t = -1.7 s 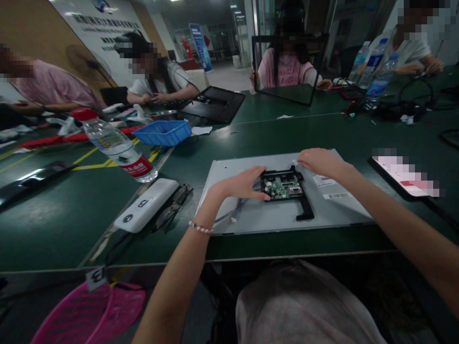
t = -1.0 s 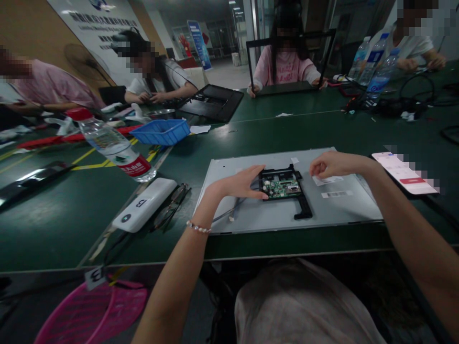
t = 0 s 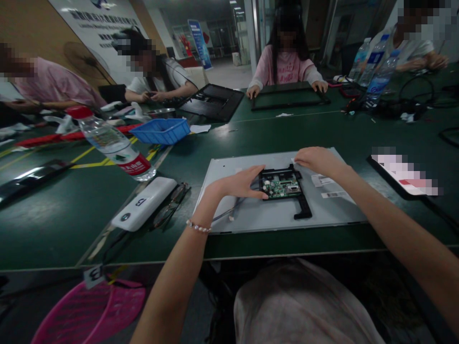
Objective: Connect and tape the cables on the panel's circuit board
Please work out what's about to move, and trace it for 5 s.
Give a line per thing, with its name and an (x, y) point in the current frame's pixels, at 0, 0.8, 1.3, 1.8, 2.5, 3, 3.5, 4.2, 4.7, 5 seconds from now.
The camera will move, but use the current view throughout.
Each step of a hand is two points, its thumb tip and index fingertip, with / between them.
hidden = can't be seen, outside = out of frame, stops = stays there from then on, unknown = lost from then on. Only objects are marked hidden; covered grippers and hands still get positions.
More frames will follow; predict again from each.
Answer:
short white tape piece: (293, 161) (294, 159) (270, 166) stops
right hand: (298, 162)/(296, 163) (295, 159)/(292, 159) (276, 162)/(271, 164) (275, 167)/(267, 168) (274, 166)/(272, 169) (274, 169)/(273, 172) (274, 169)/(272, 173) (310, 162)/(305, 160) (320, 179)/(315, 178) (320, 180)/(316, 181)

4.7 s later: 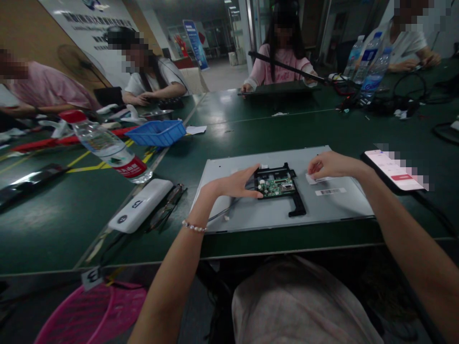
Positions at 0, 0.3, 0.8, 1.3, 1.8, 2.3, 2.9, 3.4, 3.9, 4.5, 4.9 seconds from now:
white tape strip: (311, 179) (311, 181) (301, 183) (296, 184) (298, 186) stops
right hand: (313, 177)/(309, 176) (313, 178)/(310, 180) (302, 182)/(299, 185) (300, 183)/(296, 185) (304, 184)/(299, 185) (304, 190)/(299, 191) (305, 187)/(299, 185) (305, 185)/(301, 185) (304, 185)/(300, 185) stops

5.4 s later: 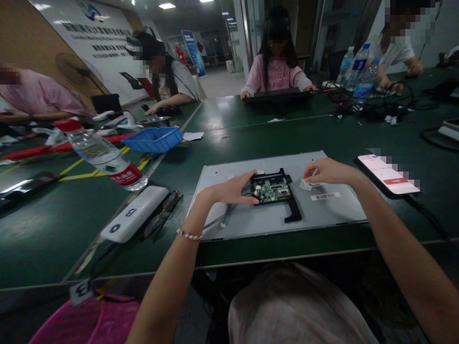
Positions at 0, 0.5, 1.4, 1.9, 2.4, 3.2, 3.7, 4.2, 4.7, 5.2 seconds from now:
short white tape piece: (260, 172) (260, 172) (274, 163) (292, 169) (289, 169) (277, 172) stops
left hand: (257, 203)/(257, 171) (258, 202)/(255, 170) (257, 204)/(255, 172) (257, 203)/(256, 171) (258, 203)/(256, 172) (258, 203)/(257, 172) (258, 202)/(256, 171) (257, 202)/(256, 171) (257, 202)/(256, 168) (269, 200)/(270, 166)
right hand: (308, 181)/(306, 182) (279, 173)/(273, 170) (279, 161)/(276, 163) (298, 170)/(296, 171) (295, 168)/(294, 170) (279, 171)/(279, 174) (277, 172)/(275, 175) (277, 173)/(274, 175) (303, 176)/(300, 177) (305, 188)/(302, 187)

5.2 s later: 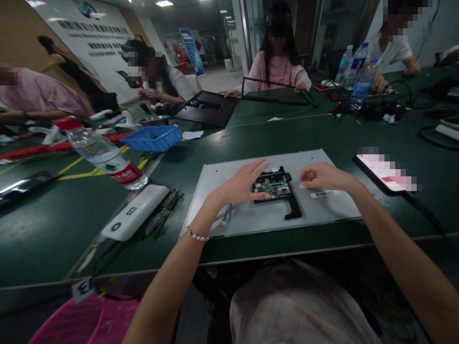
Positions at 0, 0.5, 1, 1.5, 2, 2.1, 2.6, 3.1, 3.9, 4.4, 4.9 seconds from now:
white tape strip: (303, 184) (298, 187) (297, 187) stops
long white tape strip: hidden (231, 183) (231, 183) (231, 183) (231, 183) (231, 183) (231, 183) (231, 187) (240, 196) (238, 205) (235, 204)
left hand: (269, 197)/(270, 164) (280, 196)/(288, 181) (280, 201)/(291, 187) (286, 203)/(295, 185) (286, 203)/(295, 192) (286, 203)/(294, 191) (253, 171)/(254, 161) (232, 178)/(235, 177) (232, 182)/(238, 183) (225, 195)/(232, 189) (233, 208)/(236, 200)
right hand: (304, 186)/(301, 185) (300, 186)/(297, 186) (299, 186)/(297, 186) (298, 185)/(295, 185) (297, 190)/(293, 189) (297, 190)/(293, 189) (294, 179)/(292, 181) (295, 179)/(292, 181) (290, 175)/(285, 178) (254, 217)/(242, 207) (238, 246)/(234, 219)

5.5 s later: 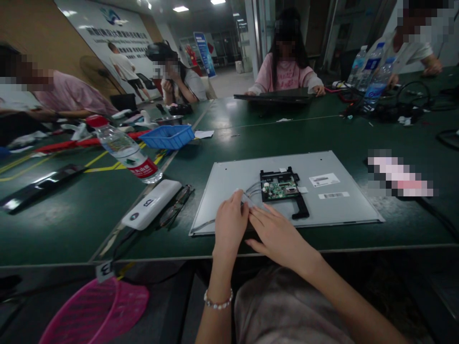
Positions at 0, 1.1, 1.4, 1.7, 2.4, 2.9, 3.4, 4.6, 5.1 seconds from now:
short white tape piece: (283, 169) (283, 169) (283, 169) (283, 169) (283, 169) (286, 164) (297, 163) stops
white tape strip: (303, 189) (303, 189) (302, 189) (305, 187) (311, 181) stops
left hand: (244, 204)/(245, 194) (256, 210)/(256, 195) (255, 210)/(257, 198) (254, 211)/(255, 199) (252, 209)/(255, 206) (251, 209)/(255, 207) (251, 208)/(254, 210) (261, 174)/(262, 168) (269, 190)/(272, 168)
right hand: (248, 241)/(245, 217) (314, 187)/(307, 185) (306, 191)/(301, 187) (308, 186)/(306, 188) (290, 170)/(286, 166) (287, 162)/(286, 165) (301, 163)/(300, 164) (301, 167)/(298, 165) (299, 161)/(297, 161)

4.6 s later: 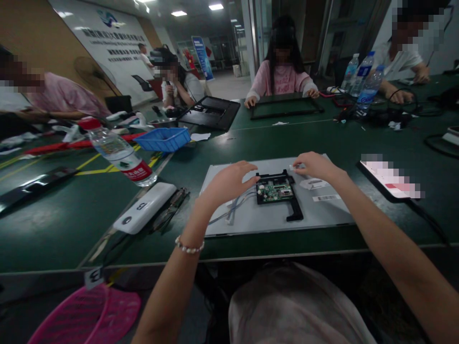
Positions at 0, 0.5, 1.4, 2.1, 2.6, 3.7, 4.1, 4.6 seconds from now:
short white tape piece: (292, 167) (292, 165) (279, 173) stops
left hand: (255, 177)/(257, 171) (264, 193)/(268, 171) (263, 205)/(267, 170) (263, 205)/(267, 170) (264, 206)/(267, 170) (268, 196)/(273, 173) (290, 203)/(291, 184) (300, 202)/(298, 187)
right hand: (296, 170)/(293, 168) (294, 164)/(292, 165) (281, 174)/(280, 176) (280, 174)/(279, 176) (293, 165)/(290, 167) (307, 183)/(300, 180) (304, 184)/(300, 187) (301, 188)/(296, 189)

